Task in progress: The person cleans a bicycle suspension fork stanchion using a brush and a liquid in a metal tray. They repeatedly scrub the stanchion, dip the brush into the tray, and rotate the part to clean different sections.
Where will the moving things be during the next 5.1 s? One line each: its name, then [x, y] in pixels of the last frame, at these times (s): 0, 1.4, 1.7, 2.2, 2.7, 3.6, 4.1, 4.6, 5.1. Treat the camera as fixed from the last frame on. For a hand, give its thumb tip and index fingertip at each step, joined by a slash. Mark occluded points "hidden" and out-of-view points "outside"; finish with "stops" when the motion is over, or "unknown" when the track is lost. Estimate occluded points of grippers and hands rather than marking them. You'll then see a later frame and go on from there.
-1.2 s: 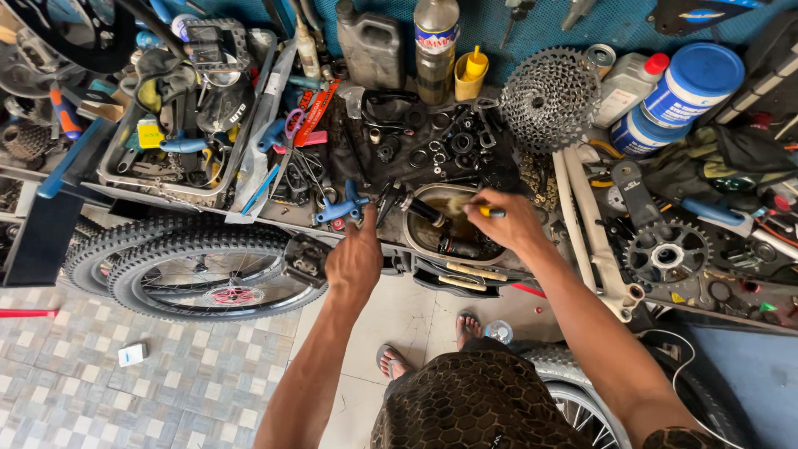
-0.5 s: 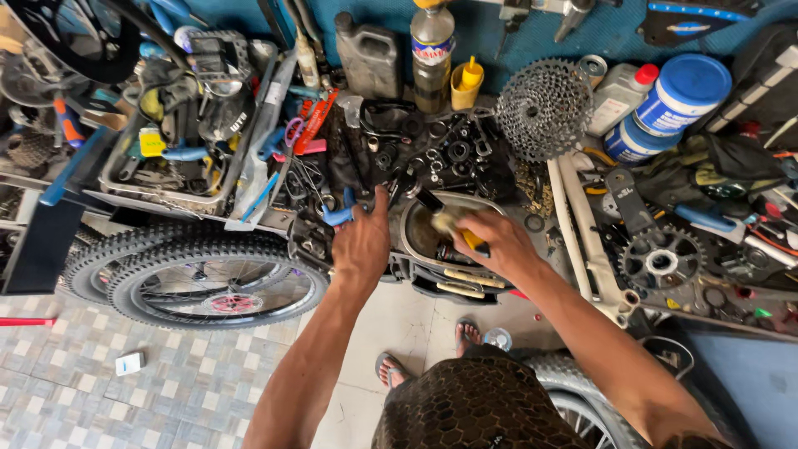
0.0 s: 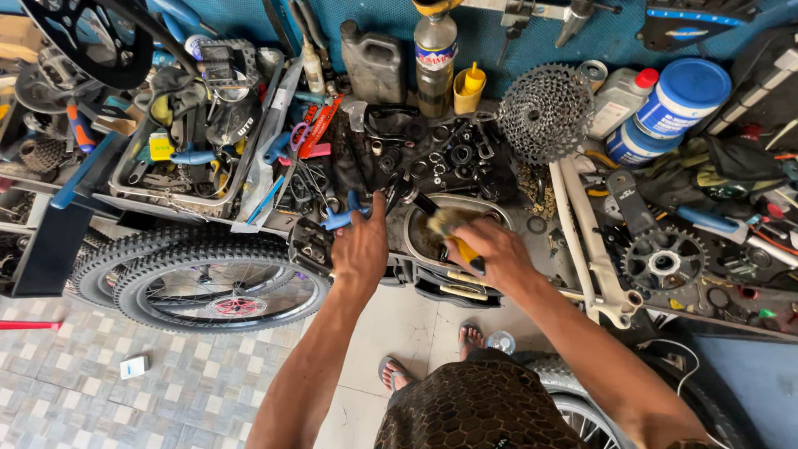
black bicycle crank arm with spindle: [394, 195] [377, 224] [400, 247] [415, 262] [416, 260] [395, 238] [371, 225] [370, 219] [395, 222]
yellow-handled brush: [460, 244] [479, 232] [497, 201] [464, 217] [491, 203] [489, 204] [487, 215] [495, 206] [465, 214]
left hand: [373, 241]/[373, 195] [383, 251]/[366, 225] [391, 268]/[382, 233] [395, 273]/[403, 241] [394, 268]/[403, 236] [395, 266]/[376, 230] [382, 250]/[373, 231] [376, 237]/[373, 229] [402, 239]/[379, 229]
right hand: [449, 245]/[453, 236] [465, 232]/[476, 229] [475, 197]/[477, 208] [450, 217]/[457, 219] [468, 204]/[475, 213] [467, 196]/[468, 207] [469, 210]/[469, 207] [473, 195]/[475, 208] [456, 197]/[455, 210]

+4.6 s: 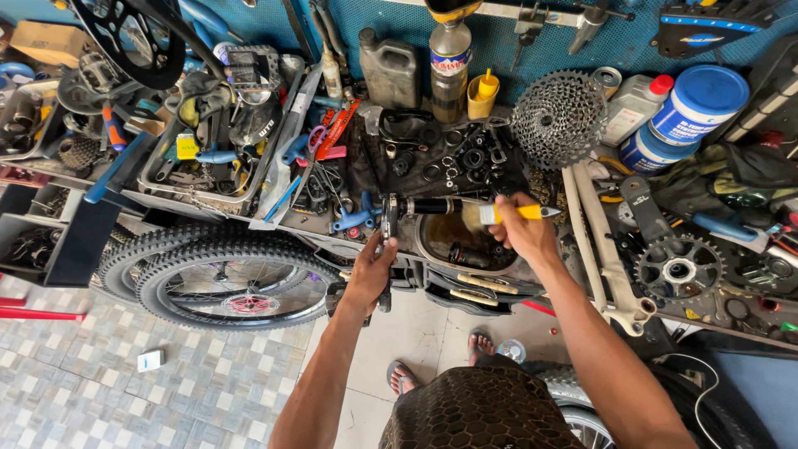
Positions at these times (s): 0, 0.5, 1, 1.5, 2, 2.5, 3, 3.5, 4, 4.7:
black bicycle crank arm with spindle: [389, 222] [414, 225] [413, 224] [414, 223] [399, 225] [338, 267] [265, 285] [218, 273] [266, 222] [379, 205]
yellow-handled brush: [514, 213] [483, 220] [498, 216] [490, 219] [496, 216] [486, 245] hidden hidden hidden [515, 249]
blue-handled hex key: [216, 156] [216, 156] [216, 156] [216, 156] [216, 156] [216, 156] [216, 156] [208, 163] [432, 134] outside
left hand: [395, 240]/[392, 233] [421, 242]/[398, 232] [424, 238]/[401, 222] [424, 239]/[404, 226] [408, 245]/[393, 235] [340, 281]/[356, 274] [276, 301]/[289, 287] [227, 283]/[239, 269] [270, 245]/[282, 232] [381, 223]/[393, 215]
right hand: [492, 201]/[493, 214] [475, 203]/[473, 216] [482, 200]/[484, 213] [476, 203]/[477, 214] [472, 206]/[478, 214] [459, 221]/[443, 199] [233, 159]/[213, 143] [230, 169]/[210, 151] [440, 156]/[443, 131] outside

